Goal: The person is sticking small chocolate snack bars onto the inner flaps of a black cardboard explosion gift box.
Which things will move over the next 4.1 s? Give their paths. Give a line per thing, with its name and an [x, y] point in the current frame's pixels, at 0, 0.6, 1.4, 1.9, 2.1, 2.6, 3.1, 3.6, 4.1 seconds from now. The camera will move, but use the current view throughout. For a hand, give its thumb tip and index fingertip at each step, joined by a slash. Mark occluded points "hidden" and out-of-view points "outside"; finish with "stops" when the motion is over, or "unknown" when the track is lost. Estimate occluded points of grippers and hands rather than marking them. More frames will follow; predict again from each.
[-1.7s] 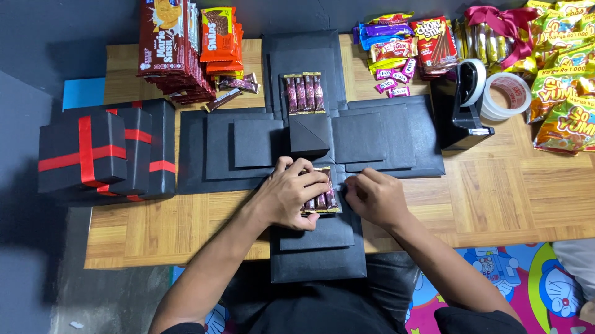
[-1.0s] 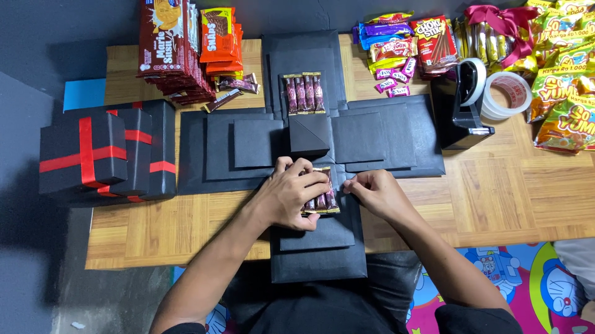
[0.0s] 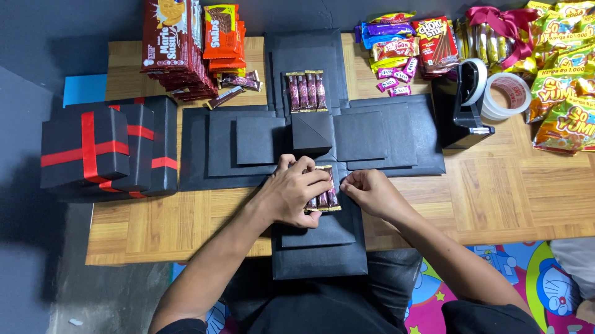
left hand: [316, 215]/[329, 188] [316, 214]/[329, 188] [316, 215]/[328, 188] [314, 217]/[325, 191] [309, 219]/[323, 187] [284, 211]/[299, 187] [282, 211]/[301, 191] stops
right hand: [343, 186]/[342, 191] [358, 188]/[352, 181] [360, 188]/[355, 180] [349, 209]/[342, 204] [347, 209]/[342, 204] [347, 210]/[341, 200] [340, 217]/[332, 193] [309, 203]/[311, 180] [323, 196]/[318, 181]

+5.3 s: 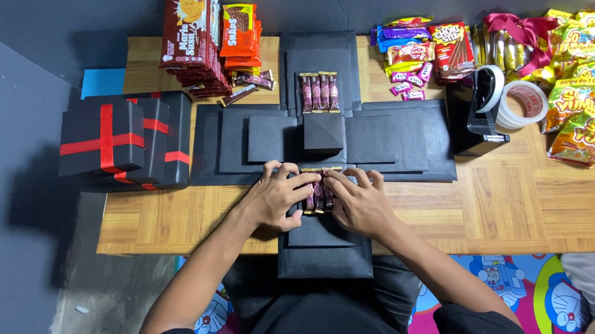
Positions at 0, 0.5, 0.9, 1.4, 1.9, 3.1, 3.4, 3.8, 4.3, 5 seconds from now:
strip of clear adhesive tape: hidden hidden hidden hidden hidden hidden [498, 131] [496, 142] [492, 143] [473, 166]
left hand: [297, 214]/[305, 196] [293, 211]/[301, 195] [291, 209]/[304, 192] [288, 206]/[301, 191] [279, 179]/[280, 177] [277, 177]/[281, 176] [277, 176]/[281, 175] [276, 175]/[280, 174] [275, 175]/[279, 173] [270, 171]/[274, 170]
right hand: [337, 200]/[328, 185] [339, 203]/[329, 183] [331, 218]/[323, 198] [329, 218]/[319, 198] [372, 189]/[368, 174] [502, 122]/[501, 123] [502, 128]/[512, 123] [502, 147]/[516, 144] [491, 147]/[500, 147] [475, 166]/[487, 162]

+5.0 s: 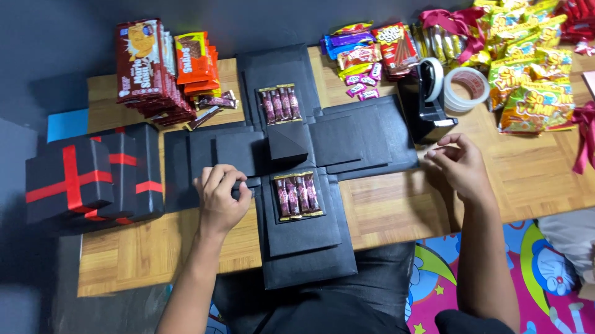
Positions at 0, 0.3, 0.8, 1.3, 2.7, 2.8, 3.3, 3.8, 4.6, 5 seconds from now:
strip of clear adhesive tape: [430, 151] [340, 179] [279, 191] [285, 190] [283, 196] [285, 194] stops
left hand: [240, 186]/[244, 184] [252, 187]/[259, 183] [277, 197]/[278, 201] [267, 195]/[270, 200] [264, 200]/[268, 201] [265, 199]/[268, 201] [265, 201]/[268, 202] [266, 200]/[268, 202] [269, 201]/[268, 200] [265, 201]/[260, 197]
right hand: [432, 151]/[442, 145] [360, 172]/[358, 159] [291, 184]/[278, 184] [307, 176]/[299, 177] [285, 224]/[284, 205] [285, 224]/[289, 211] [279, 221]/[297, 219] stops

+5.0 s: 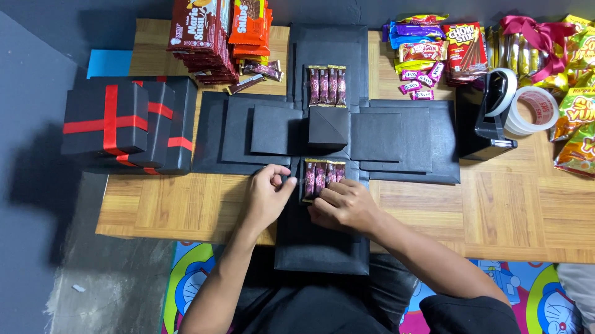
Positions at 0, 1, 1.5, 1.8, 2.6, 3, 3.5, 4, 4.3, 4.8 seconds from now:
left hand: [294, 183]/[290, 177] [286, 195]/[301, 185] [297, 209]/[300, 189] [316, 226]/[319, 181] [316, 223]/[316, 182] [311, 217]/[305, 182] [310, 216]/[305, 189] [311, 214]/[301, 187] [317, 227]/[317, 181] [312, 221]/[314, 178]
right hand: [311, 207]/[326, 208] [313, 204]/[329, 208] [336, 210]/[348, 205] [335, 232]/[330, 183] [338, 227]/[332, 184] [349, 217]/[343, 182] [353, 219]/[344, 188] [359, 217]/[351, 191] [351, 222]/[341, 182] [350, 223]/[335, 181]

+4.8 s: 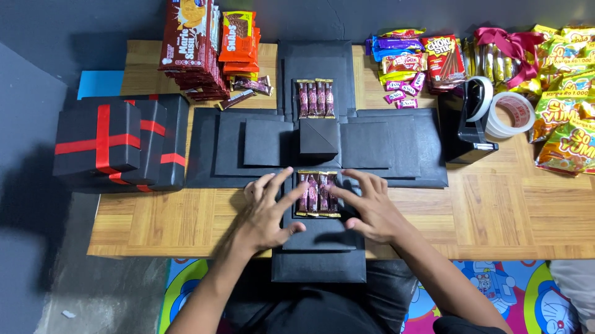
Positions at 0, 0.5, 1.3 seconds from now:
left hand: [306, 229]/[306, 186] [282, 140]/[283, 116] [274, 142]/[275, 121]
right hand: [344, 229]/[327, 189] [345, 140]/[350, 113] [363, 131]/[358, 117]

